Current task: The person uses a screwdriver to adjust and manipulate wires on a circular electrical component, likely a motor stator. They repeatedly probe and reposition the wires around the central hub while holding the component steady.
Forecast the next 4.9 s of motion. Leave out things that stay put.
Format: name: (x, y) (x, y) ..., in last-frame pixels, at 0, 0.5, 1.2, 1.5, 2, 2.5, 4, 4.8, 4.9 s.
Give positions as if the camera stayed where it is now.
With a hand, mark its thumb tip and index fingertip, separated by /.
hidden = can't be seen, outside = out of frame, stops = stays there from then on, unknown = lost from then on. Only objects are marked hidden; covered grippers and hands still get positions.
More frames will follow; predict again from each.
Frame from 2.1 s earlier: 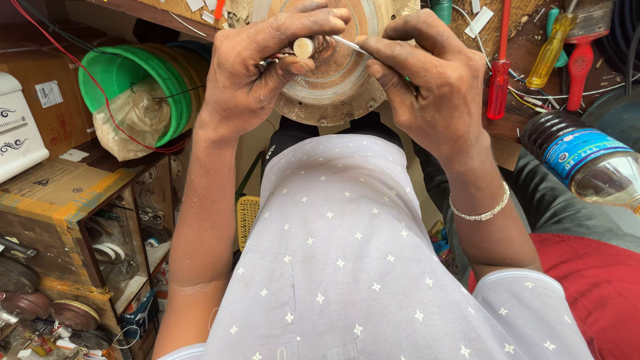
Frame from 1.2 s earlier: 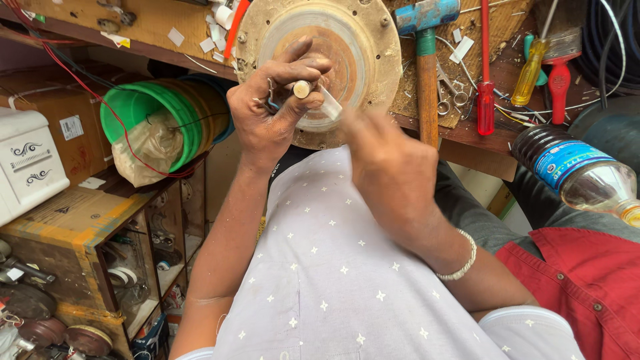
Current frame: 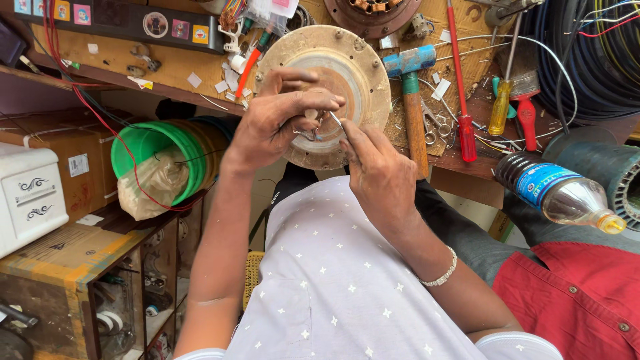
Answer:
small green-handled screwdriver: (347, 132) (350, 135) (343, 127) (357, 152) (362, 143) (348, 150) (346, 143) stops
left hand: (324, 129)/(337, 97) (327, 127)/(334, 99) (335, 114)/(322, 92) (326, 117)/(315, 89) (333, 115)/(324, 96) (330, 118)/(328, 99) (314, 125)/(318, 98) (321, 129)/(310, 102) (323, 129)/(311, 100)
right hand: (343, 144)/(345, 120) (345, 143)/(350, 121) (331, 153)/(335, 136) (355, 156)/(351, 143) (356, 141)/(356, 128) (341, 151)/(348, 131) (344, 148)/(343, 129) (342, 146)/(342, 125) (343, 145)/(342, 123)

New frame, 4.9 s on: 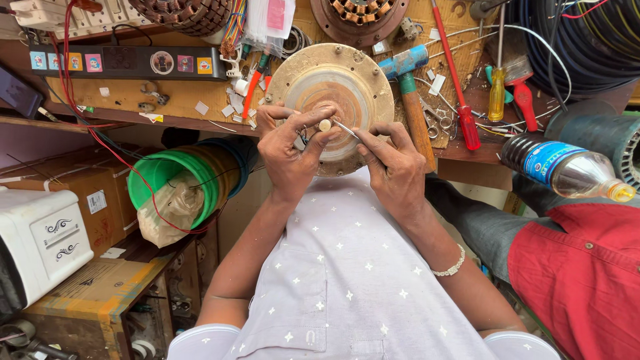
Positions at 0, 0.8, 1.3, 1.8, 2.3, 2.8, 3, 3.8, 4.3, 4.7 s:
small green-handled screwdriver: (362, 141) (359, 156) (370, 139) (366, 132) (363, 135) (361, 133) (363, 136) (363, 139) (362, 133) (364, 130)
round beige fan motor with shaft and lead wires: (329, 108) (335, 104) (339, 102) (345, 102) (335, 109) (331, 111) (329, 109) (338, 100) (343, 100) (347, 101)
left hand: (341, 133)/(327, 109) (344, 129)/(328, 107) (350, 127)/(329, 109) (345, 125)/(341, 106) (340, 141)/(329, 105) (343, 132)/(320, 127) (338, 135)/(319, 126) (345, 120)/(327, 110) (348, 116)/(326, 112) (352, 118)/(331, 109)
right hand: (360, 145)/(356, 125) (354, 155)/(355, 140) (365, 141)/(368, 126) (364, 139)/(366, 122) (361, 141)/(361, 125) (366, 143)/(357, 122) (367, 145)/(357, 124) (363, 150)/(363, 129) (363, 147)/(362, 123) (368, 145)/(365, 122)

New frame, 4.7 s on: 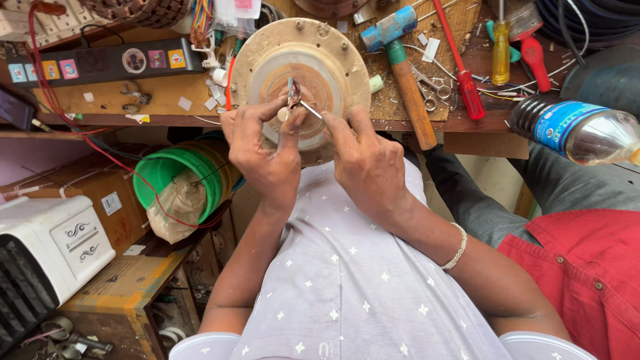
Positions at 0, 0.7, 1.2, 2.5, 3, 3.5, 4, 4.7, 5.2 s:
small green-handled screwdriver: (328, 122) (328, 123) (325, 128) (331, 118) (336, 122) (329, 120) (328, 118) (345, 112) (365, 88)
round beige fan motor with shaft and lead wires: (300, 92) (299, 96) (286, 104) (299, 89) (293, 96) (292, 96) (284, 98) (299, 114) (309, 96)
left hand: (307, 111)/(284, 103) (291, 121)/(299, 94) (304, 147)/(274, 104) (308, 123)/(285, 109) (270, 136)/(299, 108) (306, 125)/(281, 112) (267, 134)/(292, 110) (238, 132)/(230, 112) (213, 89)/(239, 64)
right hand: (335, 137)/(327, 113) (334, 137)/(325, 112) (325, 141)/(321, 116) (338, 133)/(327, 107) (335, 131)/(324, 110) (334, 133)/(322, 110) (330, 132)/(318, 112) (337, 118)/(333, 99) (351, 95)/(339, 87)

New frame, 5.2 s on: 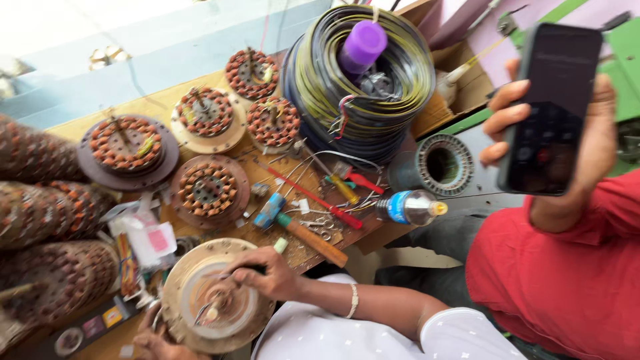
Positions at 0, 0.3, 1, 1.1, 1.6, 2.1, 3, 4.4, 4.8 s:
small green-handled screwdriver: (244, 269) (256, 264) (254, 260) (258, 256) (276, 251) (288, 241) (234, 312) (233, 323) (232, 320)
round beige fan motor with shaft and lead wires: (219, 295) (233, 292) (219, 300) (218, 299) (210, 311) (191, 309) (208, 313) (201, 319) (207, 313)
left hand: (134, 337)/(153, 305) (147, 335)/(163, 309) (179, 327)/(183, 319) (187, 325)/(188, 318) (194, 332)/(189, 326) (212, 330)/(175, 326) (203, 319)/(182, 333) (208, 332)/(172, 345) (205, 342)/(192, 320)
right hand: (236, 278)/(229, 278) (250, 269)/(245, 267) (249, 264)/(238, 259) (255, 263)/(245, 260) (275, 247)/(266, 255) (284, 243)/(284, 244) (237, 316)/(227, 304) (249, 329)/(217, 316) (249, 329)/(220, 316)

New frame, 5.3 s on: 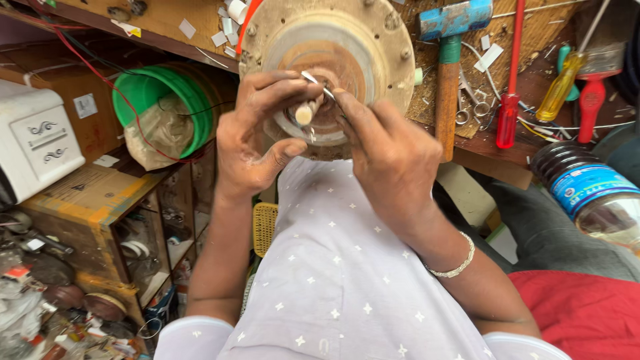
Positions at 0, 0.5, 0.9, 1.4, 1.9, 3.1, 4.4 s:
small green-handled screwdriver: (338, 103) (500, 31) outside stops
round beige fan motor with shaft and lead wires: (326, 74) (333, 66) (330, 68) (317, 67) (313, 83) (309, 98) (287, 133)
left hand: (306, 155)/(298, 77) (299, 122)/(292, 100) (221, 94)/(224, 75) (260, 93)/(225, 55) (287, 139)/(278, 125) (232, 110)/(247, 112) outside
right hand: (346, 113)/(346, 84) (508, 25)/(503, 19) (527, 22)/outside (403, 120)/(405, 107) (354, 156)/(356, 144) (297, 129)/(291, 115) (372, 216)/(448, 94)

